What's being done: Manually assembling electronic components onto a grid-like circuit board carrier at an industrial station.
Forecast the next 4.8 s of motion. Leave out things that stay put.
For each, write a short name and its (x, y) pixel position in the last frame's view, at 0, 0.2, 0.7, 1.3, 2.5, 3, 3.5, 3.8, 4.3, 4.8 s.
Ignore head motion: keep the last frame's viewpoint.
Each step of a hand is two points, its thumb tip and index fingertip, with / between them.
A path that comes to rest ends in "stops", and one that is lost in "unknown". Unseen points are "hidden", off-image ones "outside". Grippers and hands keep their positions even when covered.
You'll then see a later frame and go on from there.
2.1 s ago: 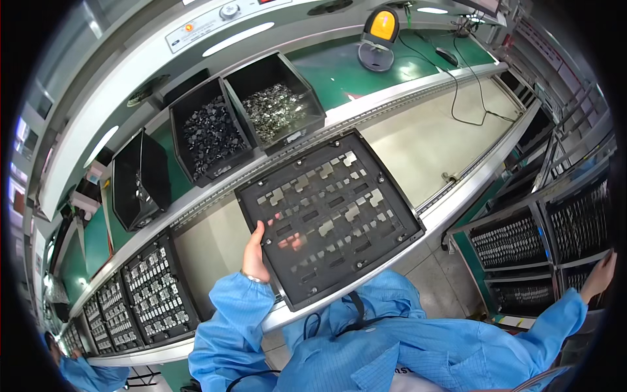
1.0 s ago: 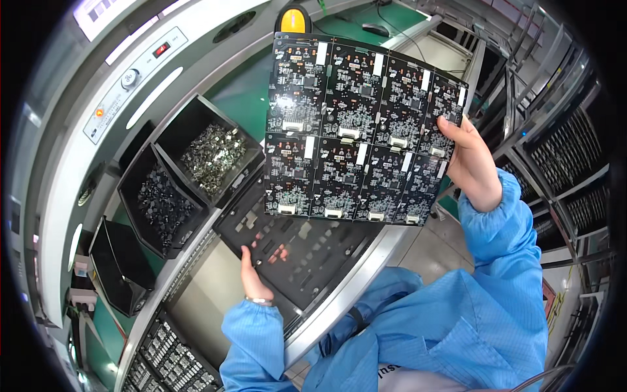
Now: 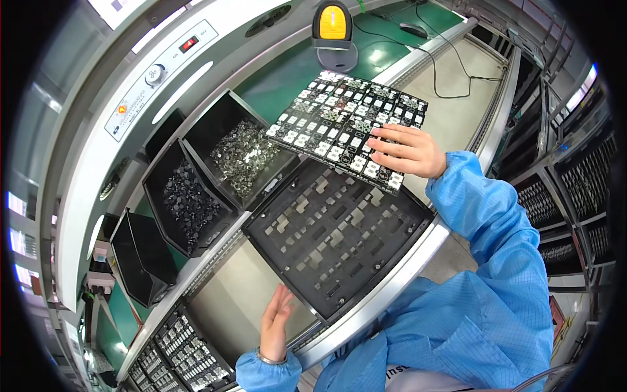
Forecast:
black and white circuit board panel: (350, 125) (355, 122) (339, 184) (368, 255) (339, 223) (343, 215) stops
left hand: (285, 307)/(279, 284) (286, 305)/(280, 279) (355, 278)/(318, 225) (301, 259)/(326, 244) (356, 290)/(342, 261) (357, 286)/(339, 264) (285, 227)/(274, 210) (285, 220)/(274, 197) (285, 222)/(275, 214) (281, 226)/(265, 211)
right hand: (389, 155)/(375, 153) (393, 152)/(381, 146) (394, 223)/(381, 223) (417, 193)/(403, 176) (408, 237)/(386, 221) (405, 239)/(391, 220) (433, 206)/(423, 193) (426, 206)/(421, 190) (315, 172)/(308, 165) (320, 155)/(319, 151)

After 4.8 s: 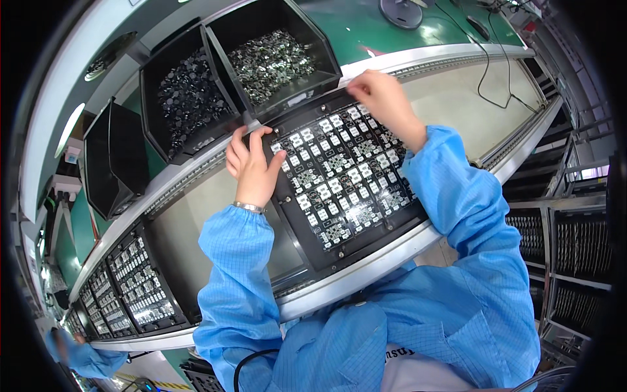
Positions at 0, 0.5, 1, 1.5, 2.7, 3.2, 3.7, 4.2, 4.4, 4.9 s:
left hand: (280, 156)/(268, 134) (289, 215)/(266, 178) (322, 227)/(315, 185) (207, 123)/(209, 118) (268, 157)/(281, 154) (265, 157)/(275, 151) (282, 157)/(283, 144) (300, 139)/(301, 131) (295, 141)/(297, 133) (293, 142)/(300, 133)
right hand: (349, 95)/(349, 91) (374, 89)/(372, 87) (264, 98)/(265, 88) (275, 78)/(274, 73) (318, 132)/(313, 123) (306, 130)/(301, 124) (294, 115)/(291, 109) (289, 78)/(288, 79) (291, 83)/(288, 84) (288, 76)/(285, 77)

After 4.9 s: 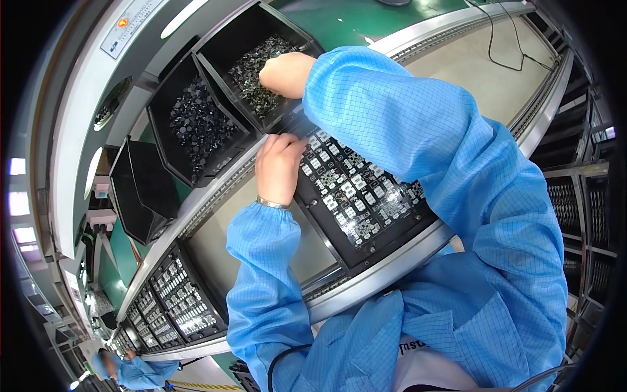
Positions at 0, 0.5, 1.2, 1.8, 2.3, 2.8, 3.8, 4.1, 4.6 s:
small black component: hidden hidden hidden hidden hidden (231, 143) (318, 204) hidden hidden
small silver metal component: hidden hidden hidden hidden hidden hidden (292, 86) (294, 83) (317, 133)
left hand: (299, 151)/(305, 142) (298, 153)/(301, 143) (215, 146)/(214, 123) (225, 133)/(225, 130) (233, 127)/(225, 132) (235, 148)/(237, 134) (313, 210)/(316, 199) (315, 210)/(321, 198) (262, 155)/(266, 133)
right hand: (283, 87)/(280, 88) (283, 79)/(276, 81) (318, 152)/(310, 154) (347, 200)/(336, 198) (322, 175)/(306, 164) (292, 86)/(289, 83) (302, 83)/(300, 81) (307, 79)/(303, 76) (320, 132)/(319, 128)

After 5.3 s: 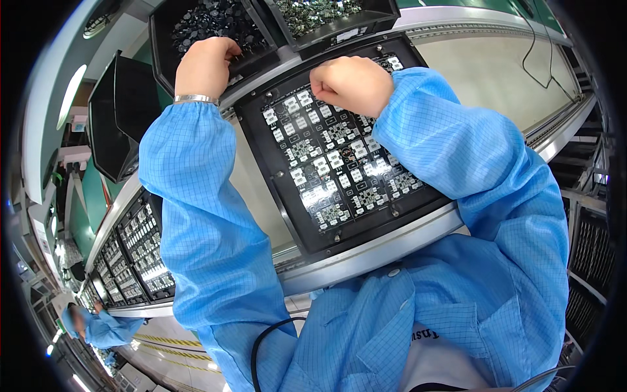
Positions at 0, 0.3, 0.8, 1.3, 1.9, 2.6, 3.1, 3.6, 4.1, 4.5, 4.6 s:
small black component: hidden hidden (283, 84) (296, 89) (297, 94) hidden hidden hidden hidden hidden hidden
small black component: hidden hidden hidden hidden hidden hidden hidden hidden hidden (290, 54) (312, 88)
left hand: (224, 61)/(234, 50) (212, 61)/(222, 51) (276, 87)/(278, 61) (288, 93)/(291, 75) (291, 97)/(292, 83) (296, 98)/(303, 88) (228, 49)/(235, 38) (236, 43)/(237, 38) (262, 18)/(257, 11) (281, 63)/(288, 49) (299, 94)/(308, 80)
right hand: (323, 93)/(325, 89) (313, 36)/(310, 24) (321, 23)/(316, 23) (320, 5)/(311, 2) (365, 8)/outside (369, 11)/outside (329, 160)/(316, 148) (344, 158)/(329, 146) (349, 150)/(339, 139) outside outside

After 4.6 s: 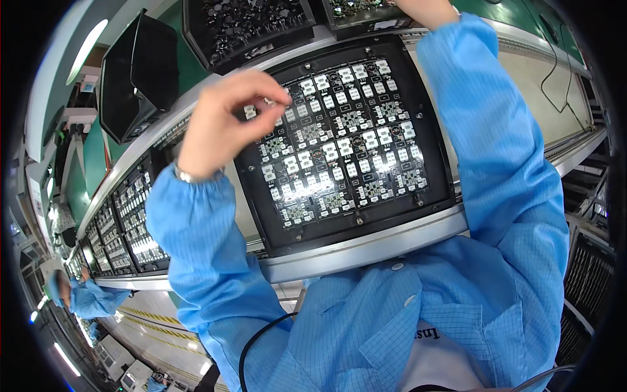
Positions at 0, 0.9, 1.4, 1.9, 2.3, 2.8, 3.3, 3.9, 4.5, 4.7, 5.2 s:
small black component: (288, 106) (307, 157) (308, 157) hidden hidden hidden hidden hidden hidden hidden hidden
left hand: (276, 110)/(285, 98) (299, 163)/(304, 151) (300, 161)/(305, 150) (292, 170)/(305, 151) (285, 178)/(304, 150) (247, 36)/(263, 12) (268, 22)/(272, 16) outside (188, 151)/(193, 141) (201, 169)/(200, 161) (193, 173)/(193, 167)
right hand: outside outside outside outside (322, 77)/(323, 73) (325, 77)/(328, 75) (325, 84)/(327, 78) (317, 86)/(318, 79) (315, 94)/(306, 80) (307, 92)/(303, 81) (345, 79)/(347, 75)

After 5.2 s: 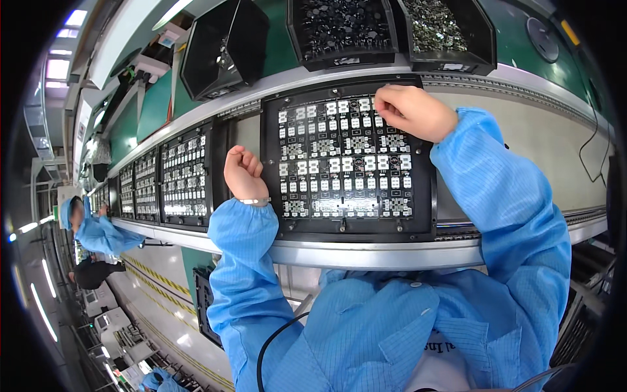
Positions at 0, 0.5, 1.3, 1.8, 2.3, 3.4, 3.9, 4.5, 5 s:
small black component: hidden hidden (318, 118) (321, 112) (329, 107) hidden hidden hidden hidden
left hand: (239, 151)/(240, 146) (263, 138)/(266, 131) (312, 117)/(319, 111) (313, 112)/(321, 102) (323, 110)/(330, 96) (354, 101)/(367, 97) (355, 99)/(369, 96) (278, 42)/(287, 34) (284, 45)/(282, 38)
right hand: (383, 111)/(385, 108) (380, 104)/(381, 99) (384, 103)/(387, 100) (385, 106)/(386, 102) (375, 104)/(378, 93) (379, 44)/(381, 43) (384, 42)/(381, 40) (396, 34)/(389, 32) (397, 36)/(391, 29)

